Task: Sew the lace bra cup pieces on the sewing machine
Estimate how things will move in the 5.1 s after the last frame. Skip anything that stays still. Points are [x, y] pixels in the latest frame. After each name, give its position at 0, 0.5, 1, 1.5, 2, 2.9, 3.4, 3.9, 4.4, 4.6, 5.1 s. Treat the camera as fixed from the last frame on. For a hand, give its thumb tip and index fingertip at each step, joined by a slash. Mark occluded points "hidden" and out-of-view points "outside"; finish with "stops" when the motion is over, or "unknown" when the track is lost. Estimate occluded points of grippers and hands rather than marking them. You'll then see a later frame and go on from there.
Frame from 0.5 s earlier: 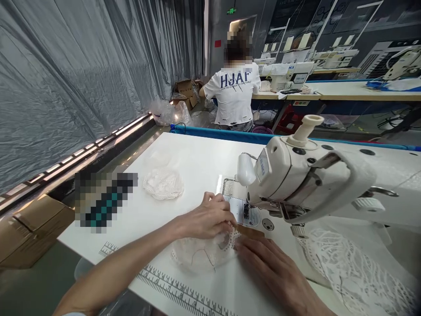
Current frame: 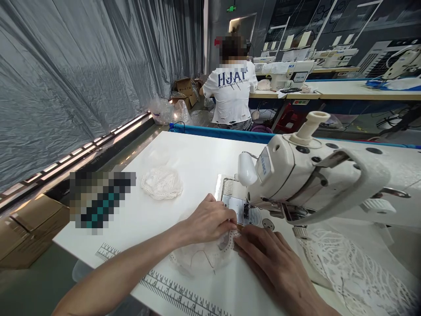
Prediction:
white lace bra cup piece: [204, 250] [206, 248] [205, 249] [214, 237] [218, 208] [221, 195] [221, 192] [220, 189] outside outside outside
left hand: [237, 224]/[232, 228] [226, 218]/[226, 217] [227, 219]/[227, 214] [217, 201]/[225, 200] [234, 213]/[239, 217] [240, 223]/[241, 230] [240, 219]/[241, 225] [212, 212]/[206, 204] outside outside unknown
right hand: [250, 246]/[236, 238] [252, 250]/[238, 246] [252, 252]/[236, 246] [253, 254]/[236, 246] [250, 256]/[244, 235] [255, 259]/[248, 237] [252, 253]/[248, 233] [231, 247]/[227, 227] outside outside unknown

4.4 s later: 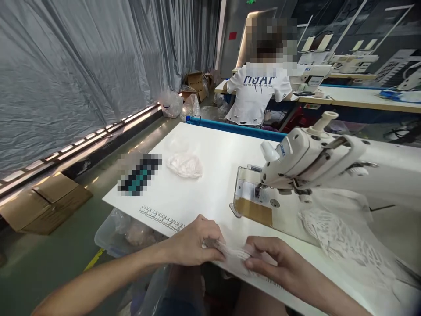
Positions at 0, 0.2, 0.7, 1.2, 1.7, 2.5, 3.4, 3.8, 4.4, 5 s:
white lace bra cup piece: [235, 256] outside outside outside outside outside outside outside outside outside
left hand: [227, 263]/[223, 255] outside/[232, 301] outside outside outside outside outside outside outside outside/[247, 301]
right hand: [244, 259]/[252, 270] outside outside outside outside outside outside outside outside [258, 302]/outside

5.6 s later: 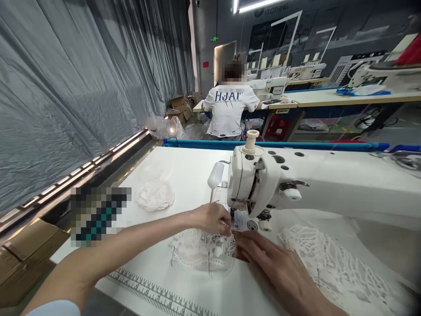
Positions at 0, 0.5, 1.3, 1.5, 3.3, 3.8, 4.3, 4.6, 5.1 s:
white lace bra cup piece: [204, 248] [218, 241] [210, 208] [205, 204] hidden [206, 206] [206, 205] stops
white lace bra cup piece: [332, 263] [332, 263] [332, 263] [332, 263] [332, 263] [285, 253] [296, 252] [308, 243] [321, 257]
left hand: [232, 235]/[230, 235] [226, 219]/[227, 224] [223, 215]/[224, 221] [225, 220]/[228, 227] unknown
right hand: [251, 251]/[237, 247] [247, 258]/[231, 246] [239, 256]/[232, 234] [241, 255]/[232, 234] [259, 270]/[267, 287] [267, 244]/[258, 245] [276, 240]/[276, 245] [273, 238]/[275, 240] [242, 246]/[231, 234]

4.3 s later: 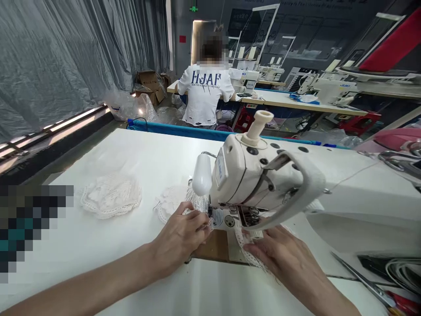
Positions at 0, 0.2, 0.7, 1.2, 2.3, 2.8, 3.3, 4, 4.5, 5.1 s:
white lace bra cup piece: [266, 241] [279, 234] [294, 247] stops
left hand: [208, 229]/[209, 235] [208, 231]/[207, 235] [210, 234]/[210, 233] [210, 230]/[217, 234] [206, 229]/[210, 235] [203, 229]/[210, 235] [207, 231]/[208, 237] [204, 230]/[208, 234] [206, 228]/[207, 232] [214, 226]/[205, 216]
right hand: [255, 237]/[251, 239] [254, 237]/[252, 235] [221, 248]/[209, 234] [214, 256]/[213, 239] outside unknown

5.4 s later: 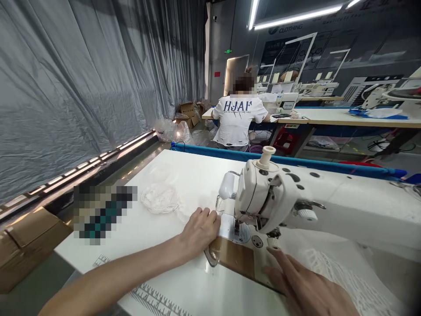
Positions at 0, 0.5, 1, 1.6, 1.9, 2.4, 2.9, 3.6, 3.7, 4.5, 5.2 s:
white lace bra cup piece: [191, 219] [270, 292] [260, 277] [251, 256] [249, 248] [253, 247] [251, 245] [255, 241] [255, 240] [254, 239] [266, 235]
left hand: [215, 226]/[222, 226] [220, 244]/[235, 230] [226, 244]/[228, 250] [224, 245]/[230, 245] [226, 244]/[232, 247] [227, 241]/[229, 249] [227, 242]/[227, 249] [228, 244]/[238, 244] [229, 243]/[240, 241] [227, 239]/[239, 237] [219, 232]/[232, 232]
right hand: [272, 269]/[267, 250] [273, 253]/[272, 246] [246, 268]/[241, 252] [248, 257]/[242, 242] [238, 286]/[238, 256] [243, 274]/[237, 268] [238, 282]/[240, 279] [242, 271]/[243, 247] [242, 266]/[244, 243] [239, 286]/[237, 255] [245, 256]/[243, 239]

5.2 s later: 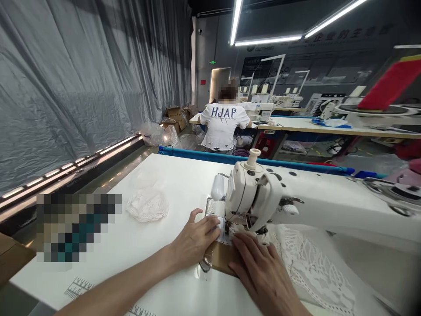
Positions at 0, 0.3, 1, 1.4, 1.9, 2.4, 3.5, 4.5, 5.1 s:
white lace bra cup piece: [253, 233] [251, 245] outside hidden hidden outside outside stops
white lace bra cup piece: [309, 268] [309, 268] [309, 268] [309, 268] outside hidden hidden hidden hidden
left hand: [210, 234]/[221, 233] [206, 251]/[222, 243] unknown
right hand: [234, 256]/[232, 240] [246, 255]/[240, 262] unknown

